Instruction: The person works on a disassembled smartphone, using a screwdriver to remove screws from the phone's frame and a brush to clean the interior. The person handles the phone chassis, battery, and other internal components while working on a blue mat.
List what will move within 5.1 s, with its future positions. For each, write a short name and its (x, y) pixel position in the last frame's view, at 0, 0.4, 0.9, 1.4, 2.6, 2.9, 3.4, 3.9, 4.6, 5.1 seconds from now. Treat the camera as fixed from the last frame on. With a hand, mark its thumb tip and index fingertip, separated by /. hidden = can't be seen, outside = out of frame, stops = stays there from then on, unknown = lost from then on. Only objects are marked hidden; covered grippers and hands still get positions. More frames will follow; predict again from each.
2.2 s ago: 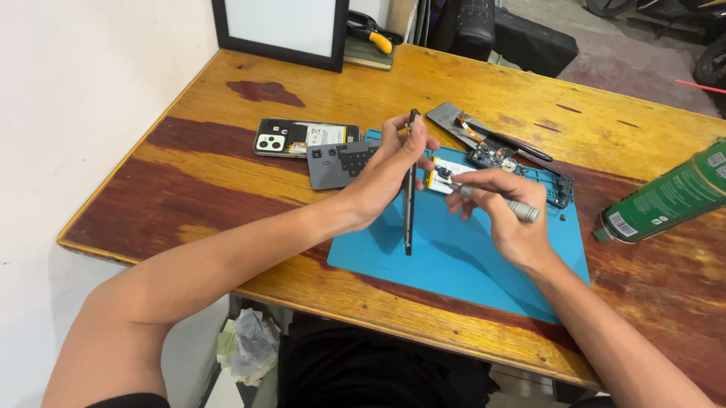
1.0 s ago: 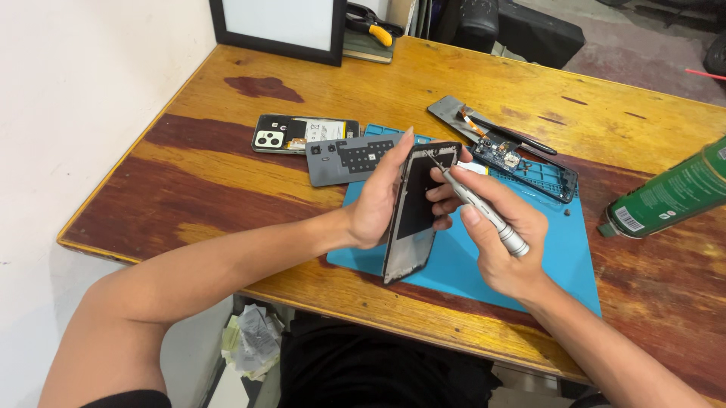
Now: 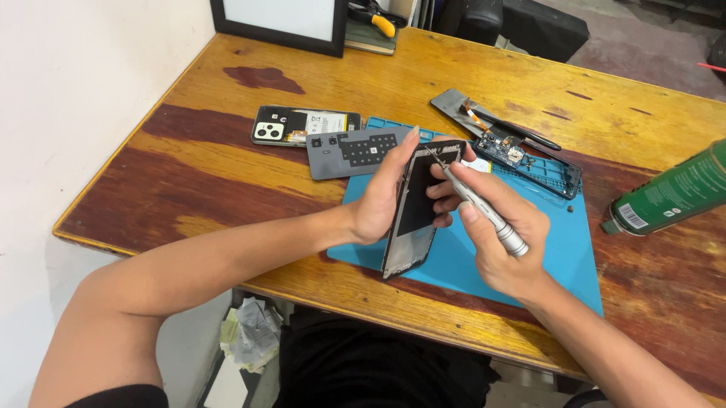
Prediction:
silver precision screwdriver: (483, 207) (480, 217) (469, 235) (454, 251) (441, 263) (434, 276) (431, 273) (437, 269) (443, 269) (447, 270)
left hand: (409, 125)/(473, 160) (414, 128)/(477, 166) (404, 121)/(470, 168) (400, 117)/(459, 163) (401, 112)/(460, 164) (399, 113)/(461, 167) (398, 110)/(462, 164) (406, 114)/(470, 175) (408, 113)/(481, 171) (406, 115)/(480, 172)
right hand: (464, 204)/(455, 166) (460, 214)/(445, 178) (447, 231)/(426, 206) (434, 246)/(413, 225) (422, 258)/(401, 258) (414, 271)/(395, 271) (411, 270)/(394, 269) (421, 271)/(407, 271) (425, 269)/(411, 272) (427, 270)/(419, 274)

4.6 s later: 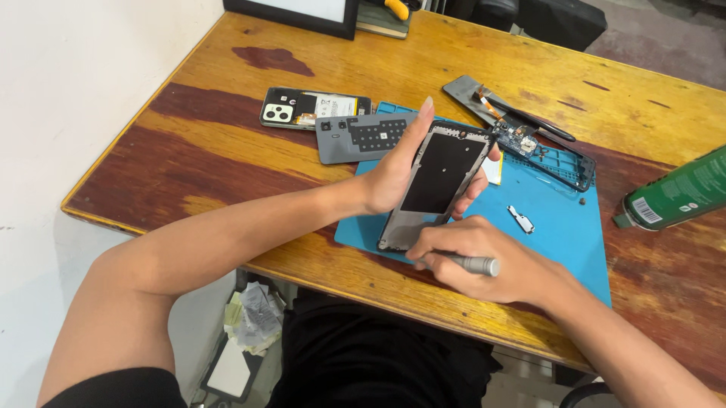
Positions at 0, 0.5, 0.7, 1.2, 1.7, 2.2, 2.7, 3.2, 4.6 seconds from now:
silver precision screwdriver: (454, 261) (459, 261) (458, 259) (467, 254) (481, 248) (484, 247) (488, 242) (471, 250) (462, 250)
left hand: (424, 99)/(497, 161) (423, 100)/(496, 162) (420, 100)/(494, 163) (422, 98)/(495, 161) (421, 97)/(489, 160) (419, 100)/(490, 159) (415, 101)/(489, 159) (413, 100)/(487, 157) (411, 98)/(479, 156)
right hand: (436, 260)/(421, 262) (438, 261)/(429, 264) (440, 262)/(431, 266) (445, 258)/(438, 262) (459, 253)/(444, 260) (461, 253)/(449, 260) (466, 248)/(452, 257) (454, 252)/(434, 263) (438, 253)/(426, 263)

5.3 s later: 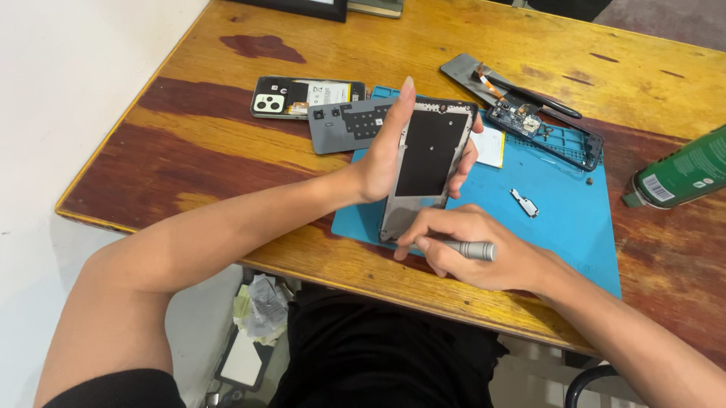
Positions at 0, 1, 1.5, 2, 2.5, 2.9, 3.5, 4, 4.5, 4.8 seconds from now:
black and silver phone frame: (427, 172) (425, 172) (436, 177) (425, 170) (433, 175) (444, 181) (424, 171) (440, 178) (447, 187) (447, 186)
silver precision screwdriver: (446, 246) (447, 247) (484, 215) (456, 238) (457, 244) (486, 222) (449, 251) (470, 243) (505, 221) (491, 228)
left hand: (403, 80)/(475, 133) (401, 79)/(478, 135) (405, 94)/(487, 142) (396, 77)/(475, 130) (406, 85)/(481, 140) (419, 103)/(491, 145) (399, 81)/(476, 130) (416, 93)/(491, 148) (426, 113)/(502, 160) (418, 113)/(497, 164)
right hand: (426, 244)/(407, 249) (421, 239)/(406, 250) (459, 206)/(435, 202) (430, 233)/(411, 234) (432, 240)/(413, 239) (460, 214)/(441, 202) (424, 248)/(411, 241) (441, 237)/(429, 229) (477, 206)/(457, 196) (461, 215)/(441, 204)

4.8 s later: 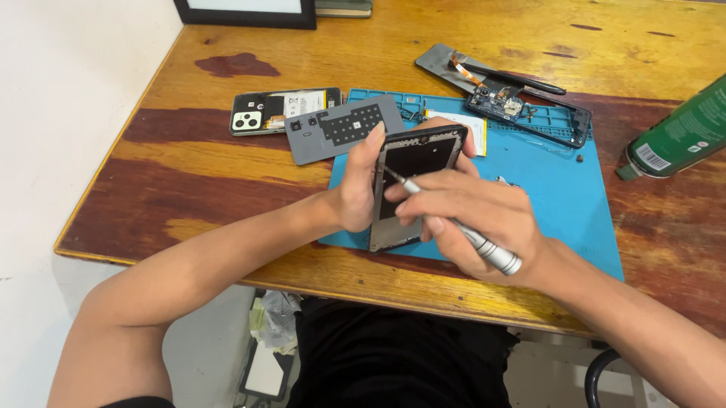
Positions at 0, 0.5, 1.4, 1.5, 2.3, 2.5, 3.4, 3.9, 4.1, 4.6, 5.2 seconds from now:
black and silver phone frame: (412, 187) (407, 182) (407, 186) (406, 187) (402, 184) (400, 182) (385, 152) (389, 157) (388, 148) (375, 136) (368, 138)
silver precision screwdriver: (458, 224) (433, 261) (463, 197) (464, 195) (454, 190) (455, 190) (469, 158) (472, 161) (466, 181) (437, 210) (433, 204)
left hand: (367, 119)/(463, 157) (360, 105)/(454, 154) (396, 88)/(456, 153) (391, 95)/(456, 142) (395, 96)/(452, 138) (396, 88)/(456, 124) (361, 60)/(433, 87) (376, 66)/(431, 86) (379, 79)/(427, 77) (353, 50)/(412, 66) (350, 49)/(410, 64)
right hand: (427, 214)/(407, 206) (408, 256)/(394, 256) (436, 178)/(444, 149) (441, 170)/(443, 147) (437, 169)/(432, 139) (438, 167)/(432, 139) (453, 140)/(449, 117) (452, 149)/(449, 125) (443, 163)/(438, 151) (416, 208)/(405, 191) (413, 208)/(398, 187)

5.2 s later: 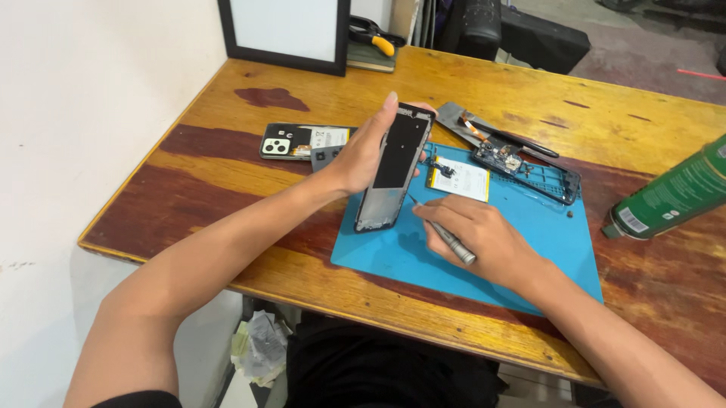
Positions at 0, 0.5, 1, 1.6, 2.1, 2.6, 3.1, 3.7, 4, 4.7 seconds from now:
black and silver phone frame: (392, 169) (397, 164) (379, 154) (388, 158) (406, 173) (394, 160) (392, 155) (403, 165) stops
silver precision screwdriver: (444, 232) (459, 234) (451, 215) stops
black cleaning brush: (514, 138) (514, 138) (514, 138) (540, 126) (503, 121) (480, 157) (439, 204) (450, 137) (444, 150) (442, 160)
left hand: (390, 95)/(434, 113) (394, 99)/(434, 103) (364, 81)/(401, 91) (373, 87)/(411, 91) (392, 95)/(448, 111) (377, 85)/(430, 95) (373, 84)/(428, 94) (395, 102)/(452, 107) (391, 96)/(452, 105) (394, 104)/(458, 113)
right hand: (426, 233)/(415, 213) (443, 231)/(431, 217) (512, 174)/(499, 160) (565, 138)/(568, 137) (524, 136)/(535, 150) (493, 168)/(505, 174) (460, 205)/(474, 205) (484, 154)/(504, 157) (465, 171)/(483, 179) (471, 178)/(484, 187)

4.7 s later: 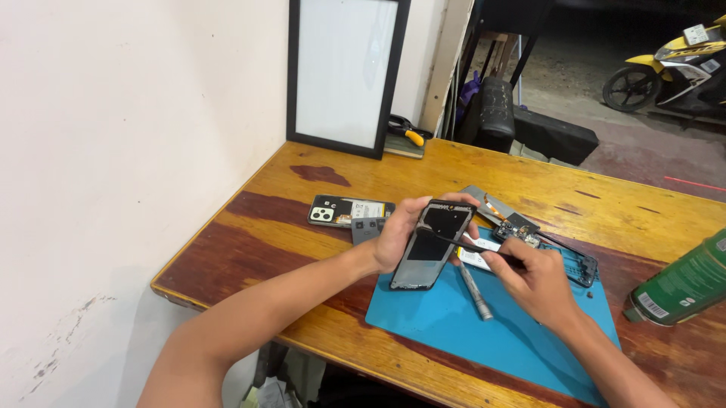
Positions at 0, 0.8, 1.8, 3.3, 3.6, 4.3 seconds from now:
black and silver phone frame: (431, 245) (423, 246) (423, 238) (420, 239) (422, 233) (417, 226)
black cleaning brush: (467, 245) (473, 281) (455, 308) (457, 316) (472, 312) (474, 312)
left hand: (424, 194)/(476, 204) (415, 189)/(453, 191) (413, 185)/(456, 188) (414, 185)/(452, 193) (405, 176)/(443, 182) (397, 176)/(444, 211)
right hand: (487, 258)/(499, 266) (487, 285)/(493, 270) (468, 308)/(496, 315) (463, 316)/(507, 316) (483, 310)/(516, 309) (482, 312)/(524, 309)

